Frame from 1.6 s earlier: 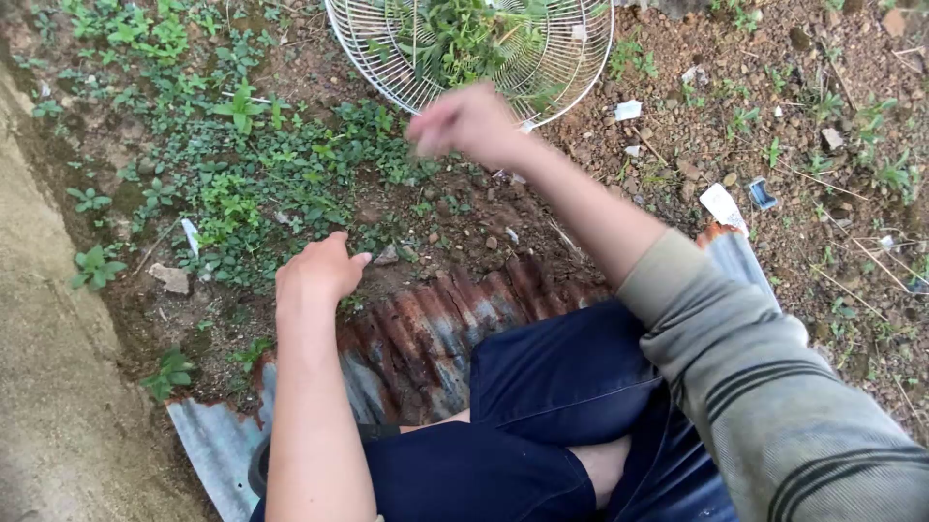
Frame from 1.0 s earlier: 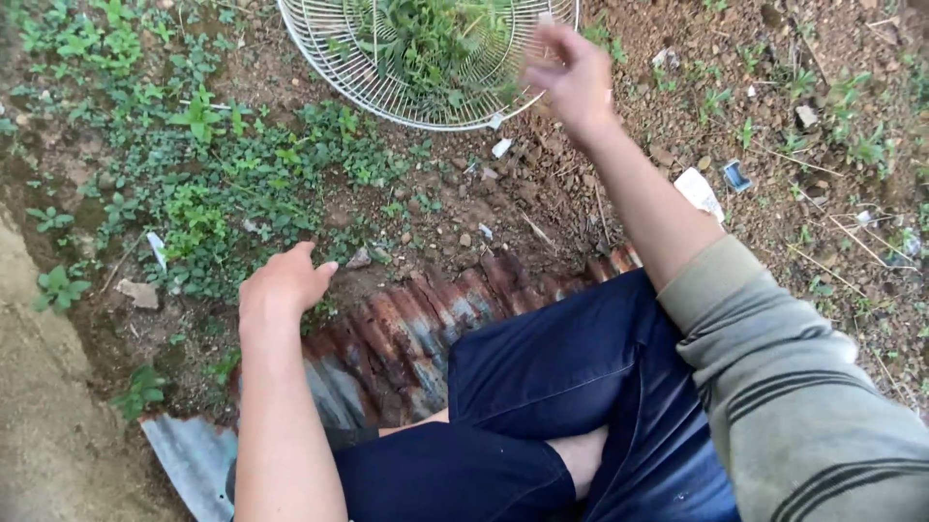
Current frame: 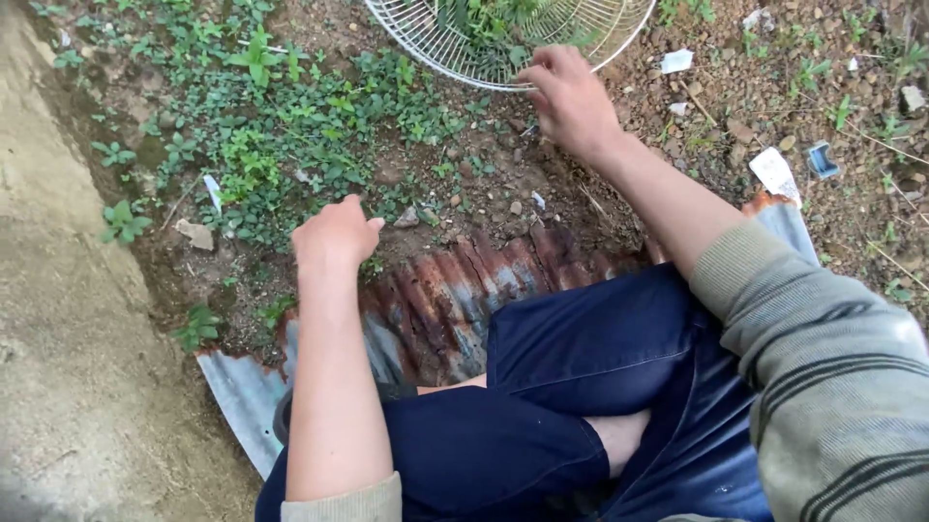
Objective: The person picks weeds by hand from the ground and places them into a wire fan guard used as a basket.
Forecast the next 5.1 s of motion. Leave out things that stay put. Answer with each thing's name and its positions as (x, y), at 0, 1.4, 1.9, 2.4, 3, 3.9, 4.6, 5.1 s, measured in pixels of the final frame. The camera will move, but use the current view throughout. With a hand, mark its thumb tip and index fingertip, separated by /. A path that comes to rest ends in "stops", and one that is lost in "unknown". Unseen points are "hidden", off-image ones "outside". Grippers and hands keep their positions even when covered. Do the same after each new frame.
left hand: (379, 221)/(353, 204) (387, 218)/(362, 194) (378, 202)/(351, 177) (379, 198)/(353, 172) (368, 195)/(340, 169) (341, 167)/(311, 161) (349, 175)/(314, 167) (341, 186)/(304, 164)
right hand: (530, 93)/(522, 80) (477, 125)/(468, 111) (433, 135)/(416, 113) (432, 105)/(426, 103) (501, 64)/(504, 69) (384, 164)/(362, 144) (350, 158)/(315, 142) (365, 149)/(355, 143)

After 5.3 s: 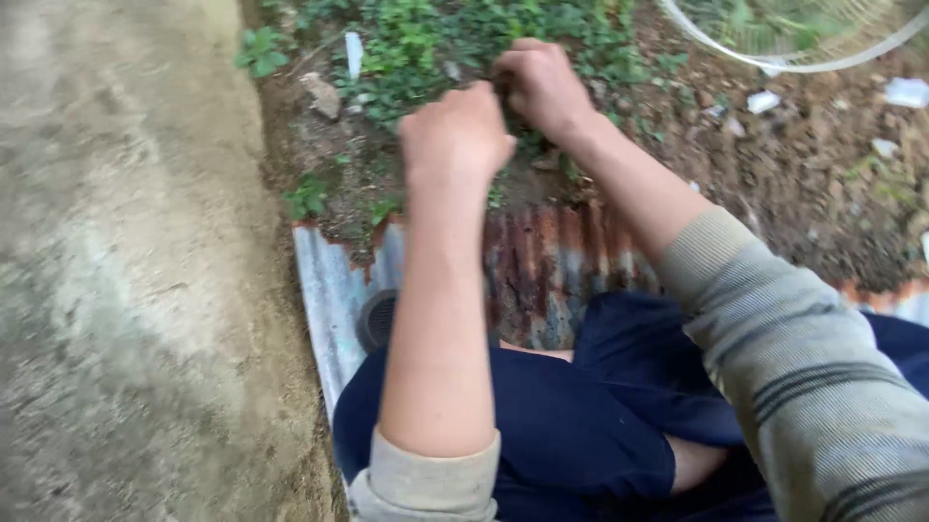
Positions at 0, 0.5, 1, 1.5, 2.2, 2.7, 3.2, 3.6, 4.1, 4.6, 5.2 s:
left hand: (505, 140)/(476, 111) (509, 131)/(504, 124) (535, 139)/(510, 125) (531, 140)/(502, 125) (507, 147)/(489, 120) (521, 156)/(506, 123) (520, 156)/(504, 122) (519, 150)/(500, 118) (524, 153)/(506, 121) stops
right hand: (514, 88)/(495, 73) (512, 61)/(498, 46) (470, 42)/outside (492, 31)/(480, 12) (838, 66)/outside (671, 109)/(665, 64) (656, 114)/(651, 100) (729, 53)/(722, 1) (607, 107)/(594, 76) (660, 70)/(638, 43) (728, 188)/(715, 154)

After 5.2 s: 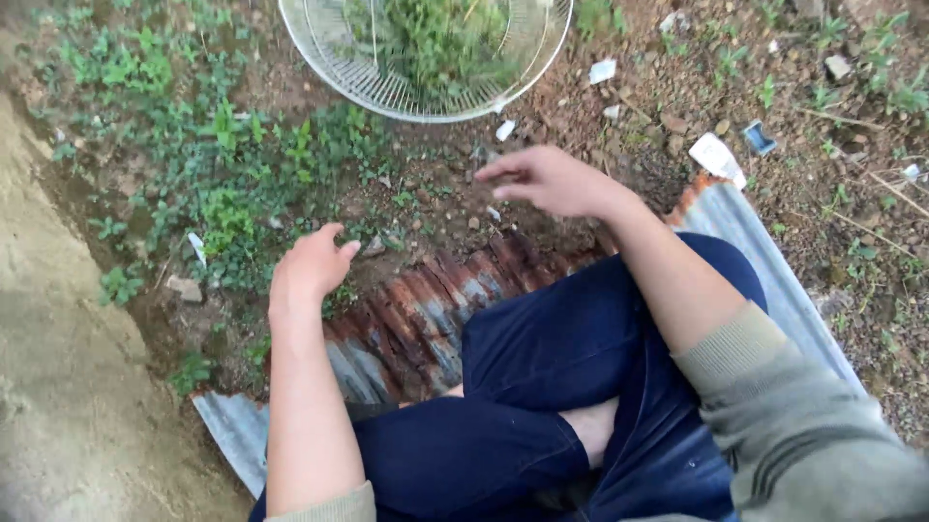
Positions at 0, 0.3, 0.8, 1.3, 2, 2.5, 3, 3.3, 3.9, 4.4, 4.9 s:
left hand: (354, 245)/(335, 225) (361, 252)/(343, 232) (378, 258)/(355, 243) (375, 264)/(353, 246) (367, 252)/(349, 249) (369, 249)/(374, 246) (377, 242)/(361, 239) (374, 238)/(356, 229) (391, 251)/(390, 231) (425, 276)/(430, 245) (554, 276)/(547, 205)
right hand: (495, 197)/(475, 177) (487, 178)/(476, 173) (406, 210)/(392, 191) (400, 219)/(404, 214) (410, 134)/(388, 116) (312, 180)/(285, 142) (313, 169)/(302, 172) (355, 164)/(329, 171) (543, 241)/(520, 210) (743, 254)/(737, 236) (726, 379)/(742, 347)

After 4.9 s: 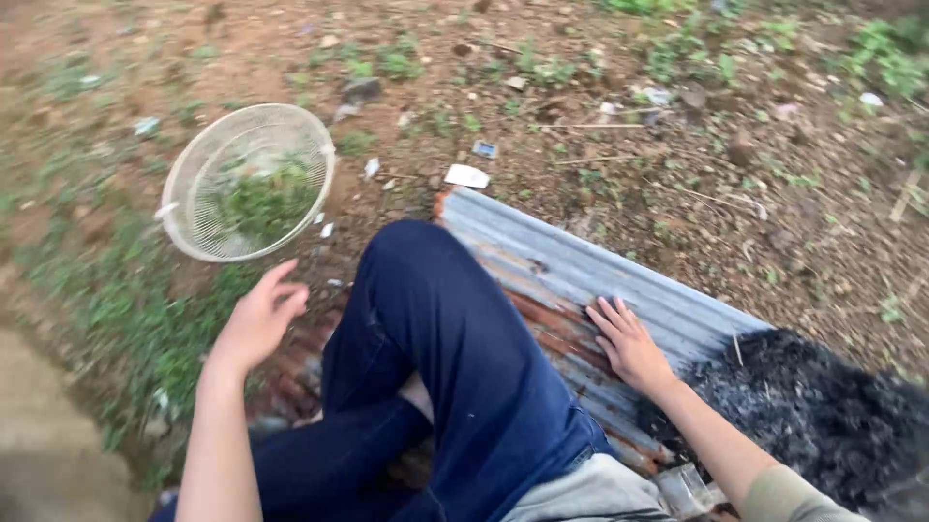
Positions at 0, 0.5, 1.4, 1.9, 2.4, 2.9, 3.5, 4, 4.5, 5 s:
white wire fan guard: (248, 183) (248, 183) (248, 183) (272, 204) (309, 211) (274, 213) (274, 217) stops
fine-leaved green weed tuft: (356, 144) (356, 144) (356, 144) (356, 144) (356, 144) (356, 144) (356, 144) (356, 144) (356, 144) (373, 166)
left hand: (300, 298)/(293, 266) (273, 245)/(265, 226) (355, 250)/(331, 219) (354, 239)/(354, 240) (376, 277)/(377, 269) (385, 261)/(381, 250) (390, 257)/(384, 251) (393, 257)/(384, 250) (375, 274)/(376, 270) (372, 278)/(372, 276)
right hand: (597, 339)/(590, 306) (591, 364)/(586, 325) unknown

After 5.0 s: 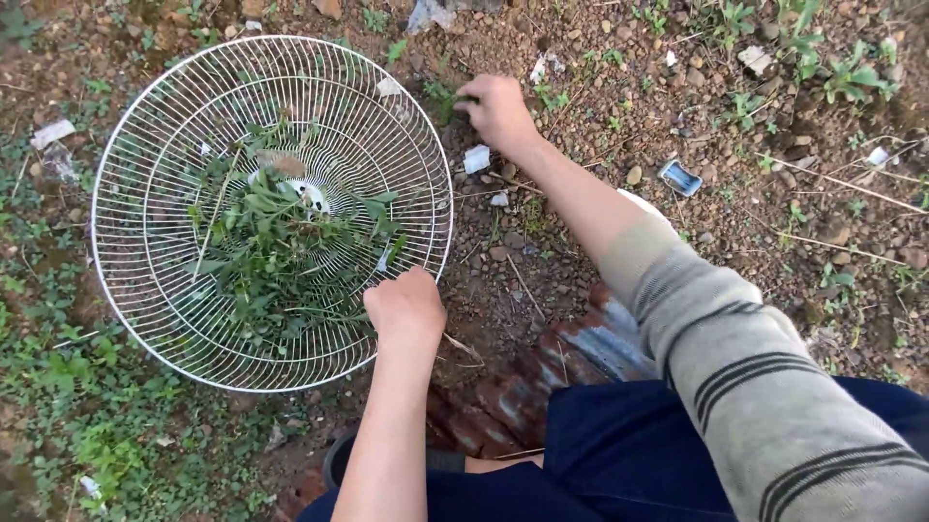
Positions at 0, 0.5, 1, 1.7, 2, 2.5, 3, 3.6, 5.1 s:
white wire fan guard: (271, 213) (256, 235) (254, 230) (257, 232) (320, 220) (377, 182) (382, 175) (419, 165) (416, 160)
fine-leaved green weed tuft: (441, 99) (424, 108) hidden hidden hidden hidden hidden hidden hidden
small green weed sprig: (745, 110) (745, 110) (745, 110) (752, 101) (755, 97) (685, 103) hidden hidden hidden
broad-leaved weed rosette: (851, 75) (851, 75) (851, 75) (851, 75) (851, 75) (851, 75) (851, 75) (839, 42) hidden
left hand: (425, 301)/(419, 295) (442, 268)/(430, 251) (441, 283)/(431, 252) (427, 255)/(430, 236) (457, 267)/(458, 240) (494, 295)/(508, 273) (488, 296)/(501, 284) (497, 296)/(507, 285) (507, 304)/(518, 265)
right hand: (466, 103)/(456, 103) (432, 121)/(424, 91) (442, 106)/(431, 94) (664, 122)/(660, 86) (743, 113)/(758, 66) (699, 93)/(681, 93) (686, 88)/(680, 69) (741, 31)/(770, 23) (868, 48)/(861, 36)

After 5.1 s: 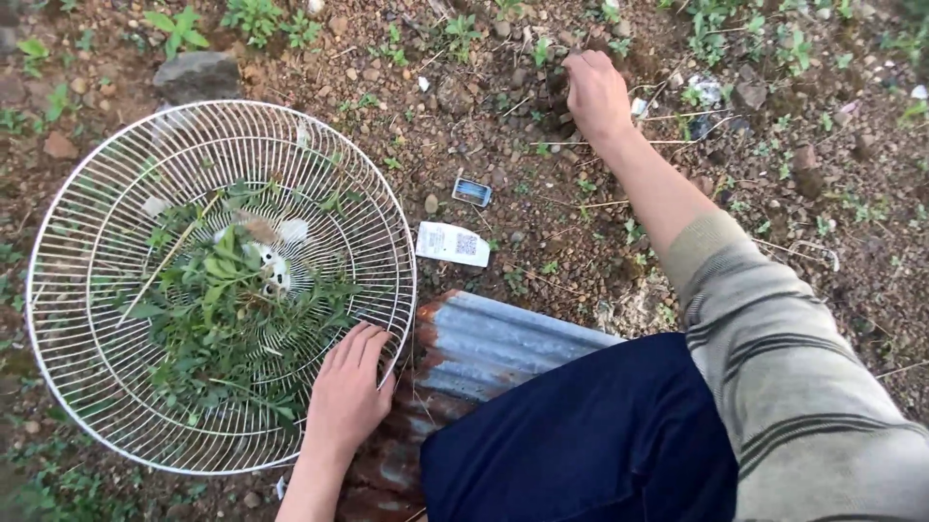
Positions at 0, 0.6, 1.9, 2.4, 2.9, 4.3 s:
white wire fan guard: (222, 287) (219, 288) (147, 308) (137, 329) (110, 345) (30, 378)
left hand: (388, 373)/(384, 333) (386, 369)/(380, 330) (331, 362)/(330, 361) (318, 405)/(323, 403) (272, 432)/(267, 429) (266, 385)/(273, 383)
right hand: (575, 72)/(567, 64) (538, 59)/(529, 54) (350, 153)/(333, 133) (332, 138)/(321, 137) (296, 125)/(285, 115) (325, 308)/(303, 299)

